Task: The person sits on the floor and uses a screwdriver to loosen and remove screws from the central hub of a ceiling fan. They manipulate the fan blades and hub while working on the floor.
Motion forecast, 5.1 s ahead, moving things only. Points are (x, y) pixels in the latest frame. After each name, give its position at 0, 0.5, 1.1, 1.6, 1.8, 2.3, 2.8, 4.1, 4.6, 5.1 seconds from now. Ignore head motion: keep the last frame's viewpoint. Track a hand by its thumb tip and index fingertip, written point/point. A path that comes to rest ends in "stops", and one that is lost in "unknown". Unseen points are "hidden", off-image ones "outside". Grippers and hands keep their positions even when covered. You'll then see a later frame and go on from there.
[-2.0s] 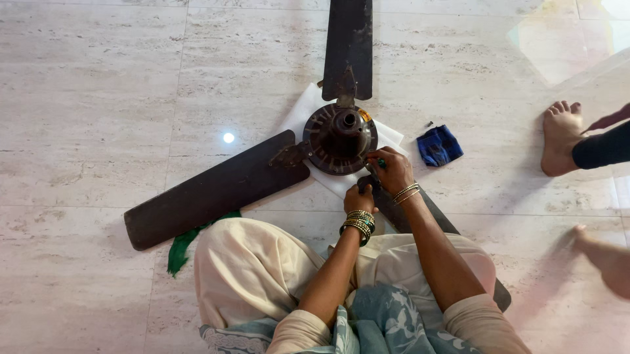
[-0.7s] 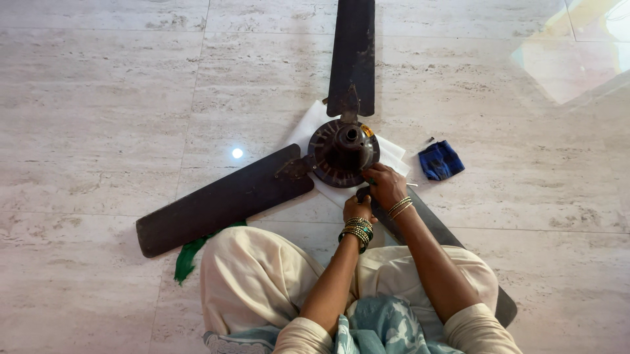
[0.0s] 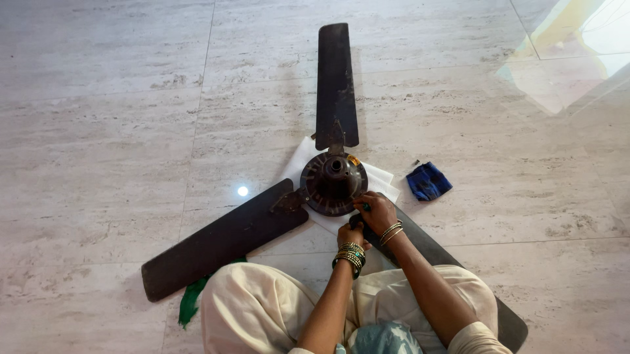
green-handled screwdriver: (367, 207) (367, 204) (365, 205) (361, 206) (361, 200) (362, 199) (397, 184) (369, 186) stops
left hand: (361, 222)/(360, 227) (360, 221)/(360, 226) (358, 219)/(358, 224) (357, 218)/(357, 224) (356, 216)/(356, 222) (356, 214)/(357, 219) (356, 214)/(352, 218) (365, 215)/(366, 224) stops
right hand: (356, 205)/(355, 201) (356, 202)/(357, 199) (355, 202)/(356, 198) (354, 203)/(348, 198) (350, 198)/(351, 195) (351, 196)/(351, 192) (387, 180)/(390, 166) (366, 186)/(369, 176) (364, 187)/(368, 176) (362, 192)/(362, 179)

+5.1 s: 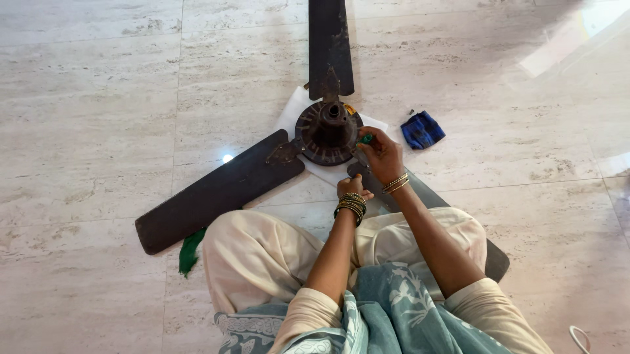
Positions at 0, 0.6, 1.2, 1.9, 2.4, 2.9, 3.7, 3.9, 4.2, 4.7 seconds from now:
green-handled screwdriver: (365, 140) (370, 143) (363, 141) (388, 142) (368, 146) (366, 143) (355, 144) stops
left hand: (360, 173)/(362, 182) (348, 162)/(344, 157) (364, 149)/(362, 135) (347, 170)/(338, 164) (352, 206)/(335, 181) stops
right hand: (363, 145)/(363, 132) (369, 142)/(369, 128) (367, 145)/(364, 134) (396, 143)/(401, 132) (377, 148)/(377, 136) (372, 146)/(371, 132) (360, 143)/(352, 131) (357, 145)/(354, 131) (362, 145)/(360, 133) (365, 148)/(359, 137)

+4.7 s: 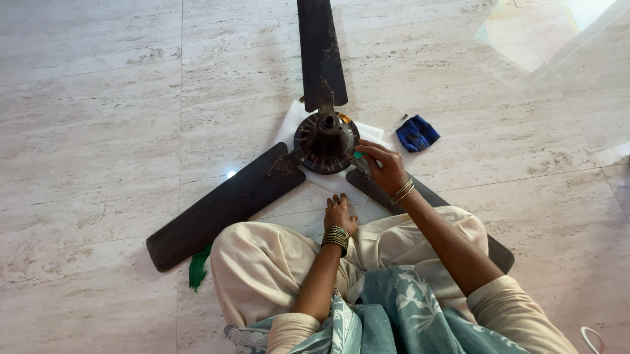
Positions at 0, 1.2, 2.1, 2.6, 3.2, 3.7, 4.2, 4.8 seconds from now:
green-handled screwdriver: (358, 154) (366, 156) (358, 157) (351, 143) (354, 145) (357, 147) (355, 150) (354, 159)
left hand: (356, 218)/(341, 192) (363, 165)/(360, 138) (359, 160)/(355, 148) (349, 152)/(347, 142) (354, 155)/(351, 133) (353, 186)/(340, 172) (355, 185)/(343, 170) (360, 188)/(345, 175)
right hand: (364, 156)/(358, 146) (368, 159)/(368, 142) (364, 158)/(363, 143) (349, 146)/(348, 135) (357, 141)/(355, 130) (362, 147)/(358, 135) (361, 151)/(354, 140) (358, 162)/(351, 152)

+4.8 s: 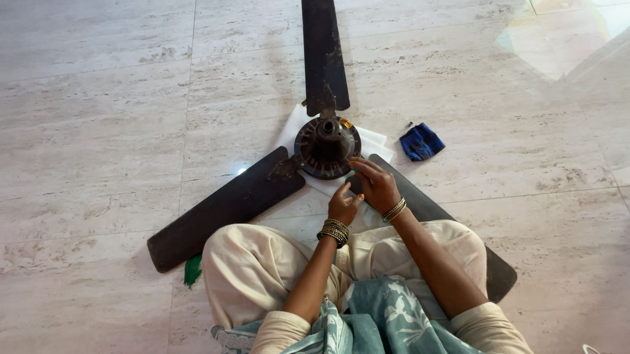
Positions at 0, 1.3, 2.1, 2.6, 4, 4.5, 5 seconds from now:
green-handled screwdriver: (355, 168) (357, 161) (358, 154) (355, 156) (358, 151) (356, 148) (363, 152)
left hand: (362, 196)/(349, 182) (360, 203)/(350, 190) (353, 215)/(346, 205) (350, 210)/(345, 205) (358, 148)/(355, 139) (354, 150)/(355, 132) (348, 195)/(343, 186)
right hand: (359, 172)/(353, 162) (363, 164)/(360, 152) (365, 159)/(362, 146) (356, 157)/(354, 146) (357, 153)/(352, 140) (358, 151)/(353, 141) (370, 152)/(366, 141)

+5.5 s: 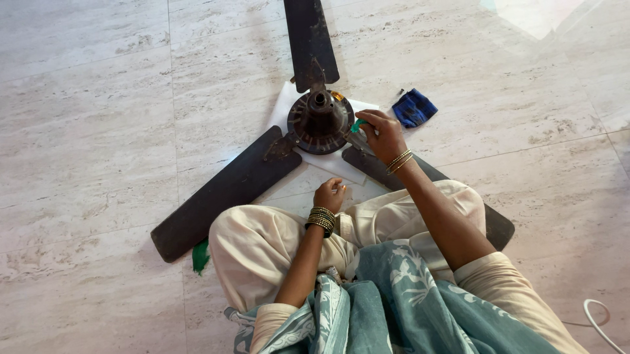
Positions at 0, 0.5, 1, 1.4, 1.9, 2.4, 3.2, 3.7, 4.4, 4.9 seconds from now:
left hand: (343, 186)/(340, 181) (343, 188)/(341, 183) (344, 189)/(341, 184) (343, 189)/(341, 185) (342, 189)/(341, 185) (344, 188)/(342, 185) (352, 174)/(343, 169) (350, 172)/(343, 168) (345, 169)/(335, 164) (353, 136)/(351, 119)

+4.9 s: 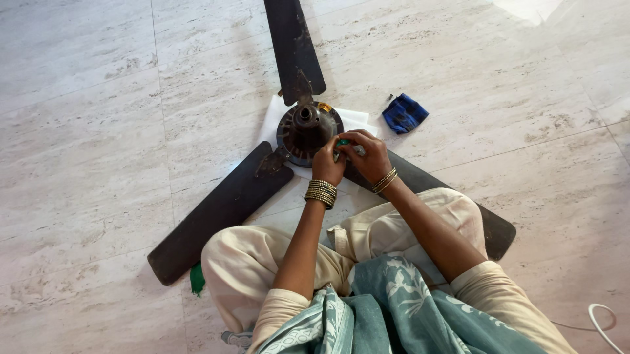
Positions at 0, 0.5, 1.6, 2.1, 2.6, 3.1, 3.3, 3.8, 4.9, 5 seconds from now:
left hand: (345, 149)/(341, 132) (342, 145)/(342, 131) (337, 145)/(342, 132) (337, 143)/(342, 132) (337, 143)/(342, 133) (337, 142)/(344, 132) (336, 144)/(342, 133) (326, 177)/(318, 166) (337, 177)/(324, 166) (337, 177)/(324, 166)

